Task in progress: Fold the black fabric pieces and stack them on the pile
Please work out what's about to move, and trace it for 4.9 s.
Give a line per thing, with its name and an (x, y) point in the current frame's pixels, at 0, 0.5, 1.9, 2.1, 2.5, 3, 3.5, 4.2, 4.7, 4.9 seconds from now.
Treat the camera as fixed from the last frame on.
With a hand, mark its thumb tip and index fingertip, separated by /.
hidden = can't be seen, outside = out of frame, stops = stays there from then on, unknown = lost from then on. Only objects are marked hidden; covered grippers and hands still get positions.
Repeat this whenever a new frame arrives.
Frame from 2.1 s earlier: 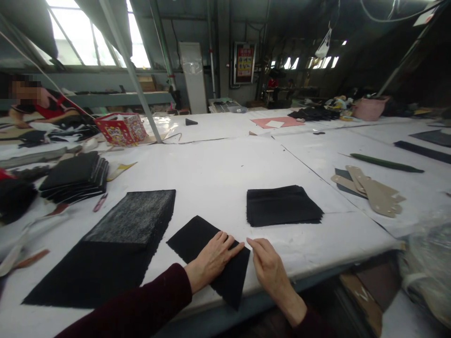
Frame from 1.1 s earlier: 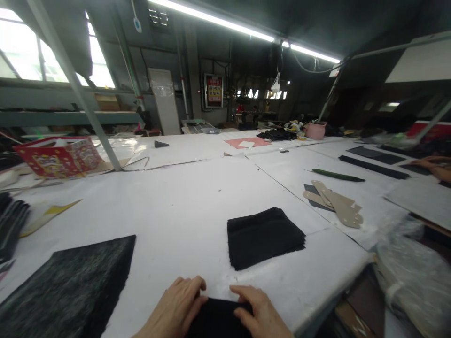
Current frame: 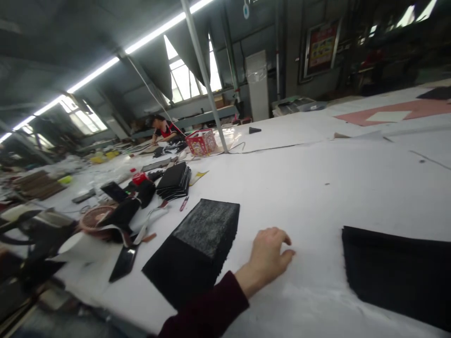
black fabric piece: (180, 270) (169, 271) hidden hidden outside (288, 336) (276, 317) (274, 310) (274, 307) (274, 306)
left hand: (294, 253)/(290, 246) (197, 270)/(199, 275) unknown

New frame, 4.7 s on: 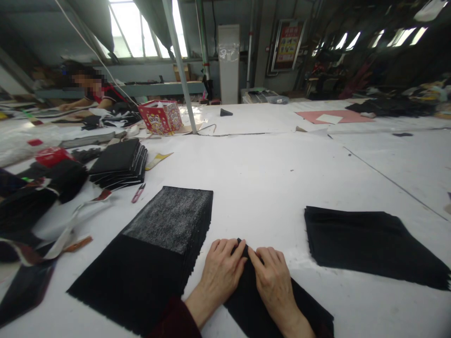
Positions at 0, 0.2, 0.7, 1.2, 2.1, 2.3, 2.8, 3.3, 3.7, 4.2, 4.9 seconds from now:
black fabric piece: (259, 299) (259, 297) (258, 298) (261, 304) (269, 308) (269, 310) (275, 312) (281, 318) (283, 321) (287, 325) (290, 328)
left hand: (242, 259)/(247, 243) (242, 258)/(247, 242) (239, 253)/(240, 237) (238, 254)/(247, 240) (242, 254)/(256, 239) (245, 256)/(260, 241) (252, 262)/(268, 248) (258, 268)/(277, 257) (264, 272)/(284, 261) (274, 282)/(296, 273) (287, 295)/(313, 287)
right hand: (257, 260)/(247, 249) (257, 259)/(247, 249) (257, 259)/(247, 251) (258, 255)/(250, 246) (270, 257)/(260, 249) (274, 261)/(263, 253) (284, 268)/(272, 261) (297, 279)/(283, 271) (306, 287)/(291, 279) (317, 298)/(301, 287) (334, 318)/(315, 304)

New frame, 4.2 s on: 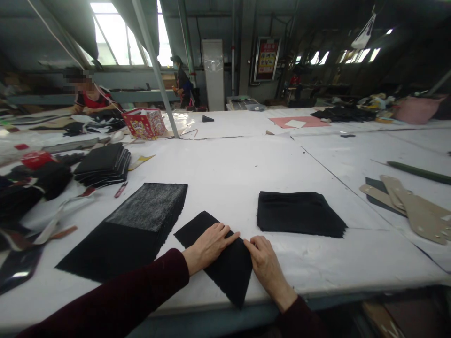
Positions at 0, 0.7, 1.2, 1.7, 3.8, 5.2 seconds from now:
black fabric piece: (219, 256) (219, 255) (218, 254) (220, 258) (295, 211) (295, 211)
black fabric piece: (109, 251) (109, 251) (109, 251) (109, 251) (105, 251) (78, 254)
left hand: (224, 242)/(240, 234) (232, 249)/(250, 241) (232, 247)/(247, 237) (218, 228)/(219, 228) (140, 237)/(143, 243) (101, 233)/(106, 234)
right hand: (251, 247)/(243, 243) (259, 257)/(250, 252) (257, 248)/(247, 233) (251, 255)/(241, 242) (213, 223)/(213, 220) (150, 251)/(154, 237)

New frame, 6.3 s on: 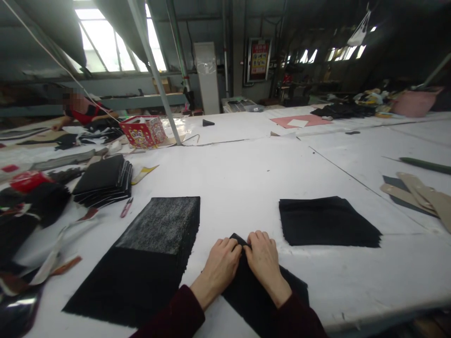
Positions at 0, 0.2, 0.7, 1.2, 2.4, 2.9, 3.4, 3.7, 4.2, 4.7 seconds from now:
left hand: (238, 254)/(242, 254) (237, 253)/(242, 251) (235, 251)/(242, 237) (235, 250)/(240, 238) (229, 246)/(237, 235) (231, 249)/(241, 236) (238, 253)/(249, 239) (243, 257)/(255, 244) (250, 262)/(263, 250) (259, 268)/(274, 257)
right hand: (250, 244)/(249, 244) (251, 244)/(246, 240) (247, 249)/(240, 240) (246, 250)/(239, 241) (244, 242)/(238, 237) (254, 247)/(245, 243) (262, 255)/(254, 249) (268, 260)/(259, 255) (283, 269)/(272, 263) (294, 279)/(283, 271)

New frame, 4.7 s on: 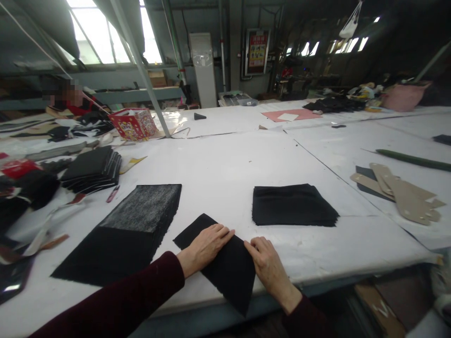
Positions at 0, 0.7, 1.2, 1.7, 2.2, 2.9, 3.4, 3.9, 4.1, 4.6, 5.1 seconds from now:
black fabric piece: (221, 260) (219, 260) (217, 260) (221, 261) (247, 253) (290, 207) (286, 204) stops
black fabric piece: (104, 256) (104, 256) (104, 256) (104, 256) (104, 256) (104, 256) (104, 256) (102, 255) (99, 255) (114, 259) outside
left hand: (223, 242)/(237, 234) (233, 251)/(251, 244) (229, 251)/(246, 239) (218, 234)/(222, 233) (229, 242)/(234, 242) (269, 192)/(271, 192) (234, 198)/(234, 194) (138, 241)/(142, 243) (134, 240)/(141, 241) (101, 237)/(105, 239) outside
right hand: (251, 250)/(243, 244) (261, 260)/(251, 252) (256, 253)/(244, 236) (262, 263)/(252, 251) (269, 263)/(264, 248) (301, 192)/(293, 186) unknown

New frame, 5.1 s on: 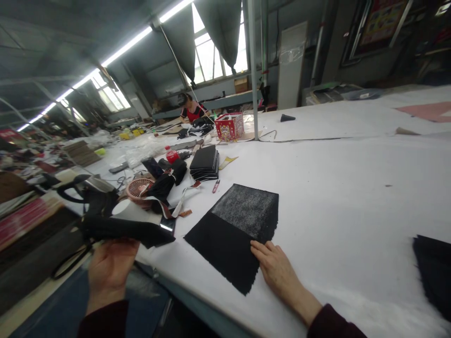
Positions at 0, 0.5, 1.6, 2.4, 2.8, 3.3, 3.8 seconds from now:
black fabric piece: (127, 230) (282, 274) (363, 331) (354, 315) (354, 313) stops
left hand: (118, 235)/(120, 223) (303, 266)/(306, 269) (325, 273)/(332, 275) (320, 267)/(331, 256) (320, 266)/(329, 257) (319, 266)/(327, 256) (318, 264)/(322, 251)
right hand: (263, 259)/(249, 251) (317, 320)/(310, 275) (344, 274)/(343, 273) (342, 274)/(328, 260) stops

